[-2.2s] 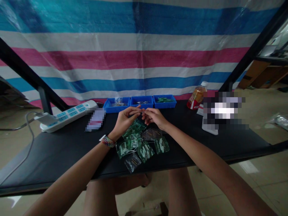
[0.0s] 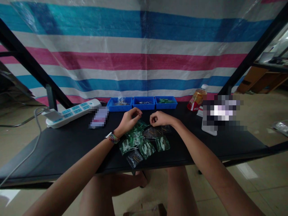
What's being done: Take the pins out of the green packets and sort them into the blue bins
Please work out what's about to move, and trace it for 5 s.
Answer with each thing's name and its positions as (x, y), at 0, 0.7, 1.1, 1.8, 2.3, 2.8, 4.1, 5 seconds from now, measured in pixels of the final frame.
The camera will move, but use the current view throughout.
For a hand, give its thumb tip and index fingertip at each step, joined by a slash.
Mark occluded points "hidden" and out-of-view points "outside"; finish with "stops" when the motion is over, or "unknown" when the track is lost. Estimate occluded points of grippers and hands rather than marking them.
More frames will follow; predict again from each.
green plastic packet: (141, 125) (141, 125) (141, 125) (141, 125) (141, 125) (141, 125) (141, 125) (144, 113)
right hand: (153, 125)/(152, 125) (148, 113)/(148, 112) (146, 113)/(148, 113) (146, 115)/(147, 114) (147, 113)/(148, 111) (148, 112)/(150, 111) (142, 122)/(145, 122) (143, 114)/(147, 114)

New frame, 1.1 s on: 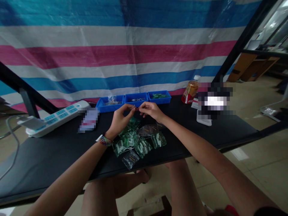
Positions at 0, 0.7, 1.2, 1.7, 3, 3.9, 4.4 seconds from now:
green plastic packet: (134, 122) (134, 122) (134, 122) (134, 122) (134, 122) (136, 111) (137, 108)
left hand: (136, 110)/(136, 110) (134, 111)/(134, 115) (135, 112)/(133, 113) (136, 112)/(134, 112) (132, 114)/(133, 110) (136, 112)/(132, 109) (134, 107)/(130, 112)
right hand: (138, 111)/(140, 111) (139, 113)/(141, 112) (140, 110)/(141, 108) (141, 109)/(142, 108) (136, 120)/(139, 120) (135, 112)/(140, 111) (134, 112)/(139, 111)

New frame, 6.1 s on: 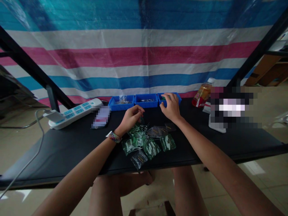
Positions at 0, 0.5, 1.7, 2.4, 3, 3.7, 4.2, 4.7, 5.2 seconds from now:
green plastic packet: hidden hidden hidden (138, 121) (138, 121) (138, 121) (138, 121) (146, 113) (146, 109)
left hand: (142, 114)/(143, 112) (142, 111)/(141, 111) (146, 110)/(142, 114) (143, 110)/(142, 112) (145, 110)/(142, 111) (140, 109)/(140, 106) (134, 105)/(136, 106) (145, 112)/(143, 108) (148, 111)/(141, 110)
right hand: (162, 103)/(160, 98) (149, 125)/(147, 126) (146, 112)/(151, 110) (148, 110)/(150, 109) (149, 109)/(151, 107) (154, 103)/(153, 99) (142, 123)/(138, 119) (148, 115)/(146, 106) (147, 112)/(149, 111)

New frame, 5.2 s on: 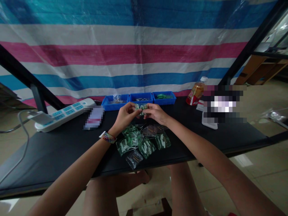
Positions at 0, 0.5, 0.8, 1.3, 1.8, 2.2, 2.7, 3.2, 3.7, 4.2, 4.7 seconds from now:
green plastic packet: (141, 109) (140, 109) (141, 108) (162, 96) stops
left hand: (142, 110)/(136, 110) (137, 105)/(139, 111) (141, 110)/(139, 109) (137, 111)/(137, 107) (136, 113)/(138, 109) (134, 110)/(135, 108) (136, 111)/(136, 109) (138, 109)/(139, 116) (137, 108)/(136, 113) (138, 112)/(135, 112) (136, 111)/(135, 109)
right hand: (141, 111)/(143, 110) (143, 109)/(142, 109) (143, 109)/(142, 102) (166, 95)/(164, 93) (147, 114)/(145, 115) (137, 125)/(136, 125) (140, 120)/(140, 120) (142, 109)/(145, 108) (141, 109)/(144, 108) (144, 109)/(146, 108) (149, 104)/(147, 98)

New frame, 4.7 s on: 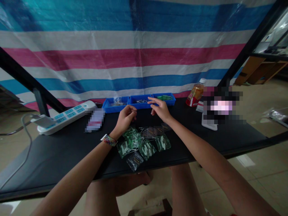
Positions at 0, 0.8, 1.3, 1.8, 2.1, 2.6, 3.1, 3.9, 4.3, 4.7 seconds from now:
left hand: (136, 113)/(135, 111) (136, 113)/(135, 111) (140, 112)/(141, 118) (143, 115)/(139, 116) (141, 112)/(138, 116) (141, 114)/(138, 115) (139, 111)/(137, 111) (135, 112)/(134, 107) (136, 112)/(135, 108) (137, 114)/(137, 109)
right hand: (149, 106)/(147, 100) (143, 127)/(141, 127) (143, 112)/(143, 112) (144, 111)/(146, 110) (144, 112)/(147, 111) (145, 112)/(146, 110) (144, 109)/(147, 109) (141, 128)/(140, 128) (141, 127)/(140, 127) (143, 121)/(140, 122)

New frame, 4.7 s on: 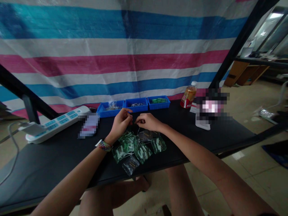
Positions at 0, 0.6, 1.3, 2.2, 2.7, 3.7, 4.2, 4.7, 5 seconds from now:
left hand: (133, 117)/(132, 113) (135, 114)/(136, 122) (137, 117)/(134, 117) (136, 116)/(132, 117) (133, 116)/(132, 110) (134, 116)/(133, 122) (136, 115)/(132, 121) (136, 115)/(133, 117) (133, 115)/(132, 121)
right hand: (138, 124)/(136, 125) (138, 115)/(139, 114) (138, 115)/(141, 114) (140, 113)/(143, 113) (142, 106)/(143, 103) (140, 119)/(141, 118) (140, 116)/(141, 116) (139, 115)/(141, 114) (138, 115)/(140, 114)

